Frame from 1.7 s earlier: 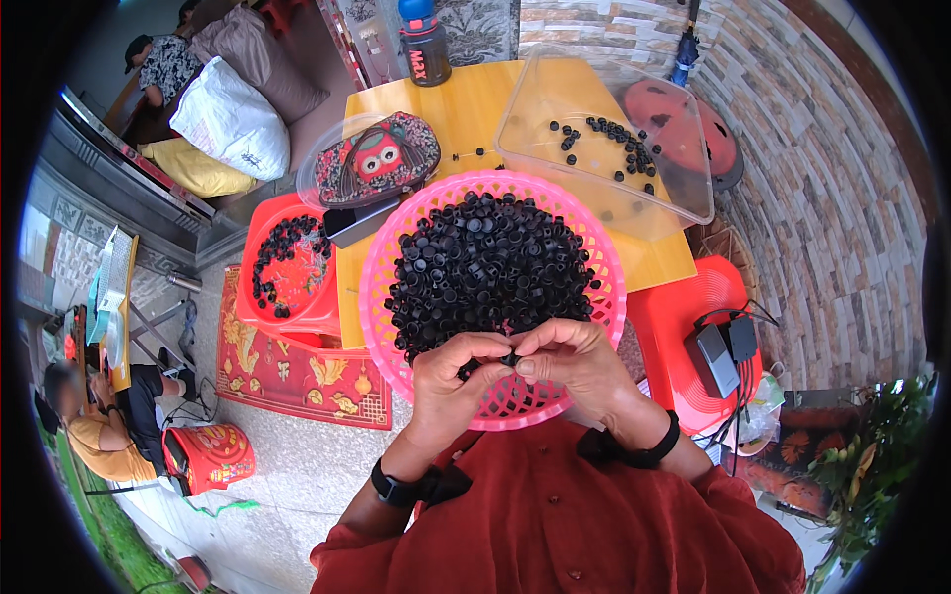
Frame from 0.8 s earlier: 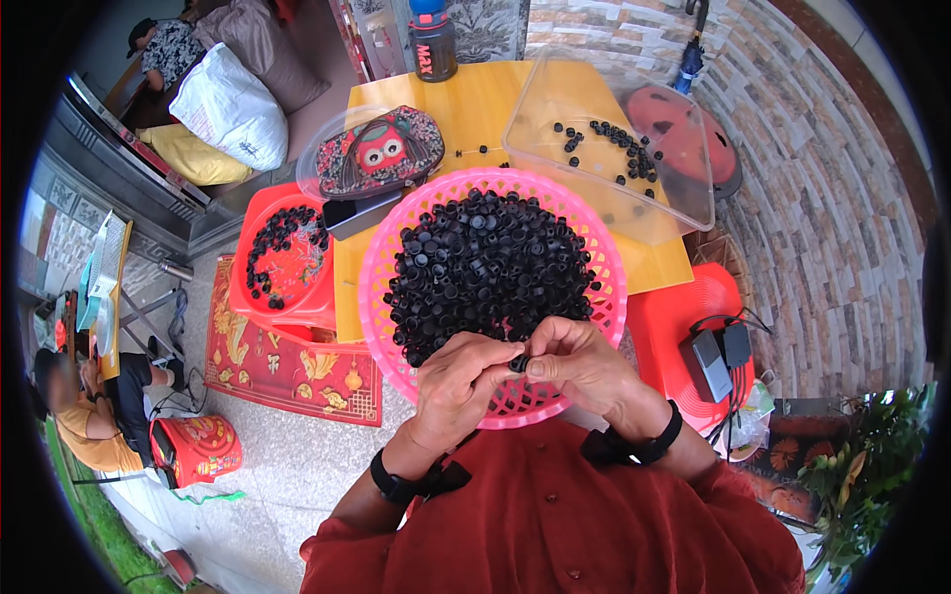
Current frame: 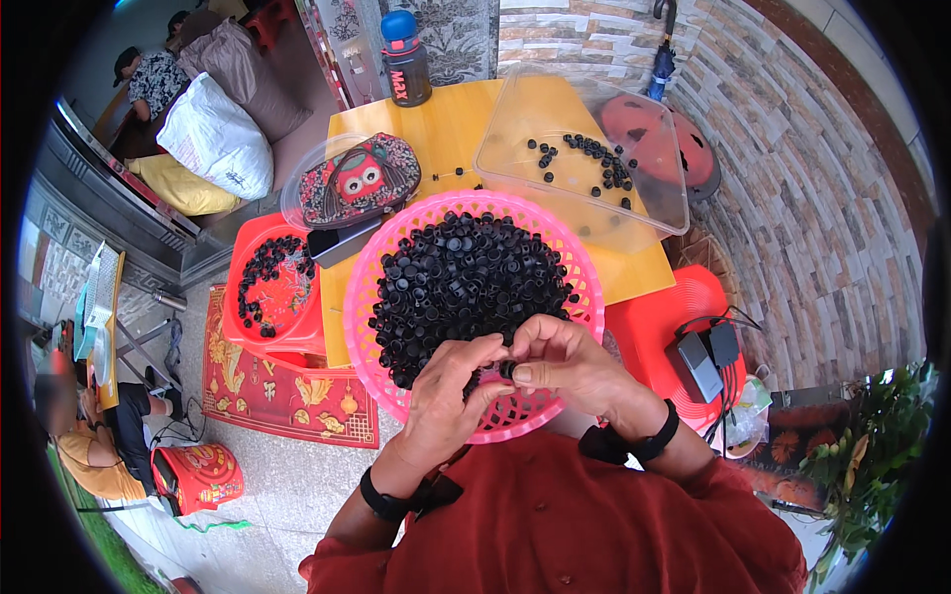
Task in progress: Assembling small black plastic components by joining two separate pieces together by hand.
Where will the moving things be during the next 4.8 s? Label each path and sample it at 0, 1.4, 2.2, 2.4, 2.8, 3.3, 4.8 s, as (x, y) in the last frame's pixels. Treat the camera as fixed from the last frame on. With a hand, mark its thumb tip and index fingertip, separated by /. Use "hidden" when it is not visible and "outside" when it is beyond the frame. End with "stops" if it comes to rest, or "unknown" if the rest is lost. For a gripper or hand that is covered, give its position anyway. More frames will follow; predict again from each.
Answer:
small metal pin: hidden hidden (510, 331) (517, 328) (543, 330) (547, 347) (541, 342)
left hand: (509, 386)/(502, 348) (458, 386)/(454, 376) (473, 374)/(477, 348) (475, 380)/(475, 351) (461, 385)/(463, 372) (480, 387)/(492, 372) (489, 368)/(482, 363)
right hand: (521, 366)/(524, 352) (520, 323)/(516, 314) (525, 338)/(526, 332) (526, 335)/(534, 330) (548, 340)/(559, 332) (556, 349)/(549, 336) (548, 348)/(546, 337)

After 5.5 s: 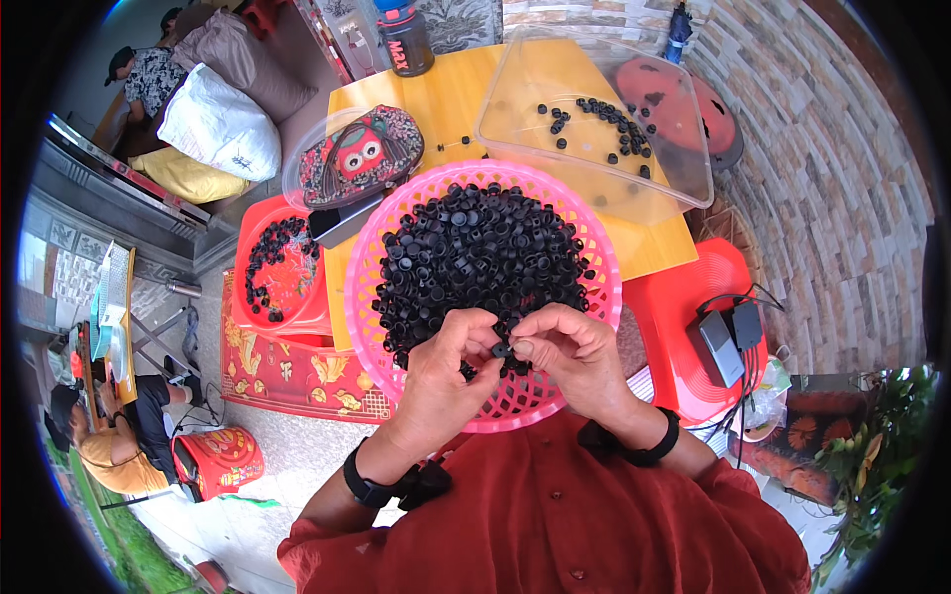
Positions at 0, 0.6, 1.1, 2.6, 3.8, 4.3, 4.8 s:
small metal pin: (513, 346) hidden hidden (496, 358) hidden hidden hidden
left hand: (497, 359)/(490, 326) (505, 370)/(495, 321) (459, 325)/(445, 296) (477, 372)/(477, 346) (483, 372)/(481, 350) (492, 376)/(488, 355) (489, 375)/(486, 357)
right hand: (518, 349)/(515, 335) (516, 363)/(505, 356) (542, 339)/(531, 328) (515, 362)/(509, 348) (513, 375)/(499, 363) (510, 370)/(509, 355) (507, 370)/(505, 358)

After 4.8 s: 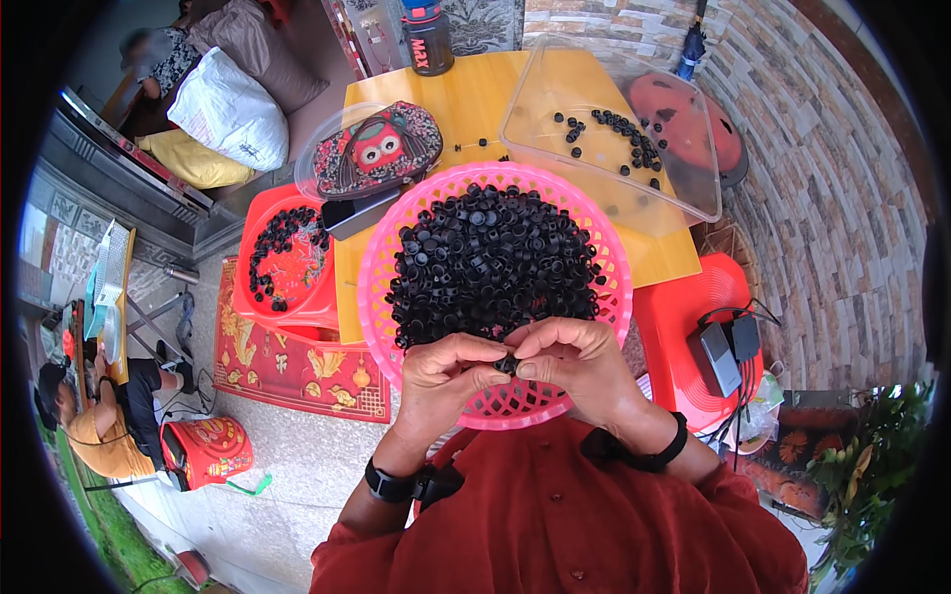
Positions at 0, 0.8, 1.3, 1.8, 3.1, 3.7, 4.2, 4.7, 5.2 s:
right hand: (520, 368)/(519, 356) (519, 369)/(520, 362) (514, 367)/(507, 347) (517, 361)/(500, 336) (515, 372)/(508, 369) (513, 372)/(510, 365) (507, 367)/(503, 363) (514, 363)/(510, 363) (519, 368)/(514, 358)

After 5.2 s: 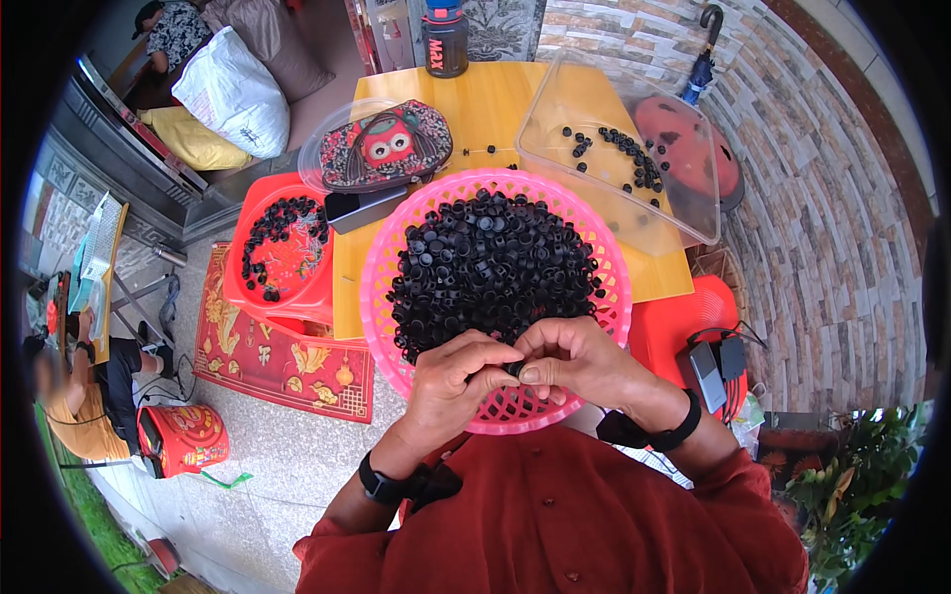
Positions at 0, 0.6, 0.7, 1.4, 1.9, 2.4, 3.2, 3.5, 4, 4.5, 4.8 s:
small black plastic cap: (513, 368) (513, 367) (513, 367) (517, 377) (516, 365) (520, 361) (516, 367) (523, 349) (521, 349) (508, 355) (513, 358)
left hand: (512, 375)/(517, 355) (514, 376)/(517, 354) (514, 376)/(517, 354) (517, 386)/(517, 361) (516, 374)/(518, 349) (520, 374)/(525, 346) (519, 383)/(514, 352) (514, 404)/(518, 326) (486, 430)/(531, 328) (498, 360)/(507, 334) (502, 364)/(509, 340)
right hand: (520, 374)/(516, 364) (521, 370)/(514, 362) (521, 370)/(513, 363) (525, 382)/(516, 374) (525, 371)/(524, 354) (533, 374)/(533, 358) (526, 377)/(531, 359) (534, 361)/(537, 346) (532, 357)/(535, 342) (529, 369)/(529, 346) (533, 370)/(535, 349)

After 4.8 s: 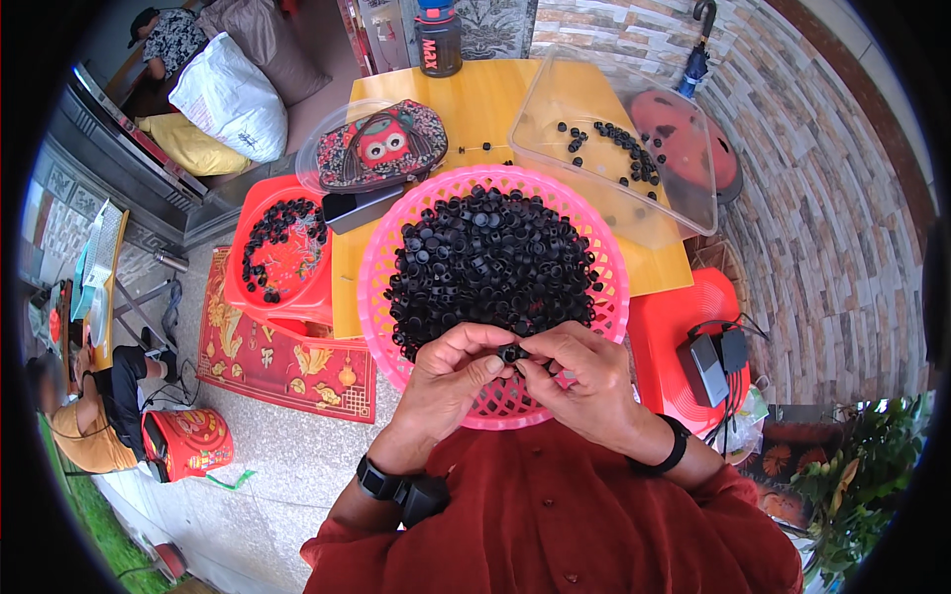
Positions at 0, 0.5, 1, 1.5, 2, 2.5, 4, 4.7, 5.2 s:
left hand: (500, 359)/(506, 335) (506, 380)/(507, 343) (501, 394)/(508, 327) (510, 354)/(506, 311) (551, 412)/(543, 302) (513, 385)/(489, 289) (522, 344)/(469, 255) (552, 451)/(557, 331) (546, 464)/(560, 407)
right hand: (530, 365)/(532, 344) (522, 368)/(523, 348) (523, 360)/(524, 345) (513, 353)/(512, 335) (514, 412)/(527, 428) (495, 400)/(518, 388) (522, 353)/(515, 329) (522, 442)/(535, 443) (515, 507)/(516, 480)

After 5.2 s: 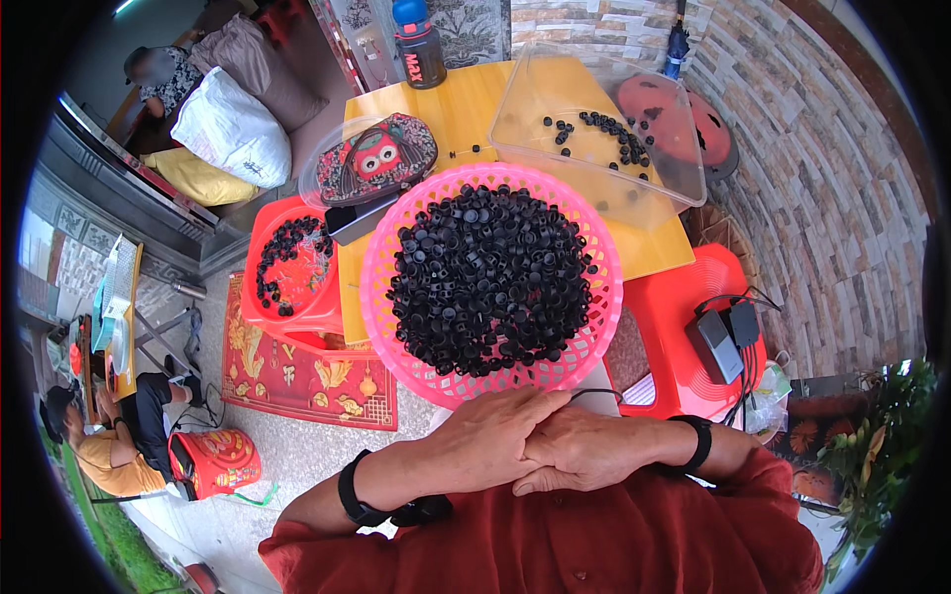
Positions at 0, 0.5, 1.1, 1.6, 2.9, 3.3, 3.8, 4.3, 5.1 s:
small black plastic cap: hidden hidden hidden hidden hidden hidden hidden (430, 315) (486, 331)
small metal pin: hidden hidden hidden hidden (526, 353) (564, 327) (566, 332) (553, 332) (504, 337)
left hand: (550, 447)/(562, 390) (425, 312)/(388, 325) (407, 284)/(380, 241) (402, 285)/(380, 242) (516, 352)/(523, 343) (464, 304)/(420, 270) (433, 324)/(431, 307) (437, 330)/(431, 312) (480, 338)/(482, 317)
right hand: (521, 492)/(522, 465) (558, 376)/(564, 375) (504, 337)/(493, 314) (498, 338)/(495, 317) (534, 362)/(529, 342) (573, 326)/(569, 322) (575, 330)/(561, 321) (561, 343)/(549, 321) (520, 347)/(518, 331)

